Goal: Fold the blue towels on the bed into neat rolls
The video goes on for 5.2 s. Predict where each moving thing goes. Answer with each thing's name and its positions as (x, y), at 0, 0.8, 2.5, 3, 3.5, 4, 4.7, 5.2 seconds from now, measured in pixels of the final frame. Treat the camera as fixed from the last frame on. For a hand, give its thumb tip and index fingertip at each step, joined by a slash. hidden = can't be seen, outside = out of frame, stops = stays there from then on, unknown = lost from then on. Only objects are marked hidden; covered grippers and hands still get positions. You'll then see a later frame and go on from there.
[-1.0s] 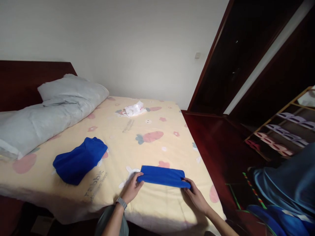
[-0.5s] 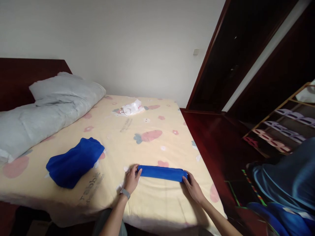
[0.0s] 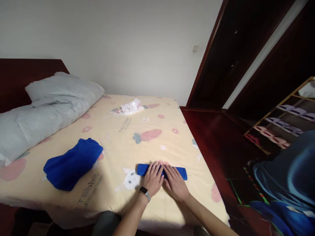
blue towel: (162, 172) (161, 171) (177, 145) stops
blue towel: (72, 164) (72, 164) (72, 166) (67, 167) (102, 221) outside outside outside
left hand: (162, 175)/(163, 165) (140, 175)/(147, 164) (65, 183)/(58, 182) (54, 179)/(55, 180) (139, 224)/(140, 210) outside/(162, 233) (174, 235)/(173, 228) (133, 222)/(132, 215)
right hand: (167, 179)/(164, 167) (181, 177)/(177, 168) unknown

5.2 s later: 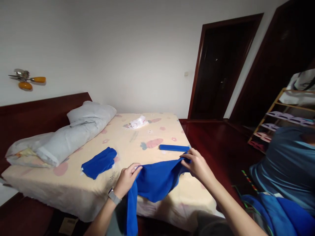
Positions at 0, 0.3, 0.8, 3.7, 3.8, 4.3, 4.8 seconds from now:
blue towel: (154, 180) (154, 184) (167, 179) (154, 176) (151, 176) (139, 179) (139, 179)
left hand: (142, 170)/(142, 172) (138, 192)/(128, 194) (119, 167)/(119, 167) (153, 187)/(155, 189) (145, 186)/(145, 188) (117, 192)/(117, 193) (117, 190)/(117, 193)
right hand: (183, 159)/(179, 156) (189, 153)/(190, 154) (198, 158)/(207, 166) (175, 157)/(170, 157) (165, 157)/(161, 158) (133, 157)/(133, 158) (131, 159)/(132, 160)

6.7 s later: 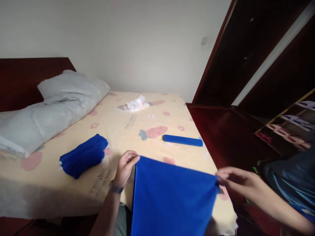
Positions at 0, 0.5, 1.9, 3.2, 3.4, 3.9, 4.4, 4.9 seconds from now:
blue towel: (172, 203) (166, 181) (166, 177) (166, 176) (167, 176) (166, 176) (166, 177) (167, 175)
left hand: (136, 162)/(134, 160) (147, 145)/(147, 145) (139, 197)/(137, 204) (144, 208)/(149, 199) (157, 214)/(162, 199) (152, 209)/(156, 199) (140, 202)/(147, 197) (141, 201)/(147, 197)

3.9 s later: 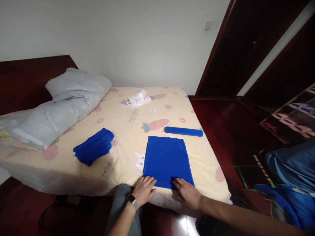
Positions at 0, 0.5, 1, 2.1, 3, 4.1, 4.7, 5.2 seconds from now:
left hand: (155, 188)/(159, 180) (145, 183)/(150, 180) (145, 182)/(151, 179) (145, 173)/(144, 170) (153, 176)/(153, 171) (146, 172)/(146, 169) (156, 181)/(161, 175) (162, 190)/(164, 175)
right hand: (179, 197)/(171, 182) (196, 191)/(186, 185) (193, 188)/(187, 186) (192, 179)/(190, 178) (180, 181)/(177, 174) (188, 178)/(189, 180) (184, 183)/(177, 175) (181, 191)/(174, 177)

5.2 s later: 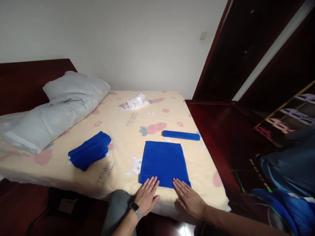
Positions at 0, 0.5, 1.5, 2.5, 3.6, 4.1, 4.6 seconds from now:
left hand: (159, 196)/(161, 181) (146, 187)/(146, 176) (137, 186)/(145, 180) (142, 174)/(140, 170) (160, 189)/(161, 174) (146, 183)/(145, 170) (141, 180)/(145, 170)
right hand: (178, 198)/(171, 183) (191, 196)/(184, 184) (190, 191)/(186, 185) (187, 176)/(188, 176) (167, 192)/(162, 177) (183, 189)/(177, 177) unknown

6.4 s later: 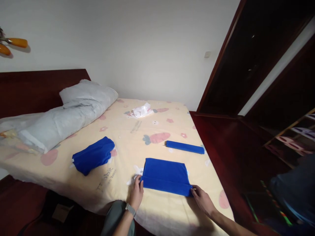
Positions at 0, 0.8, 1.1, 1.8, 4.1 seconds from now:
right hand: (191, 188)/(189, 188) (189, 190)/(188, 191) (189, 191)/(191, 189) (174, 203)/(170, 187) (188, 191)/(189, 194)

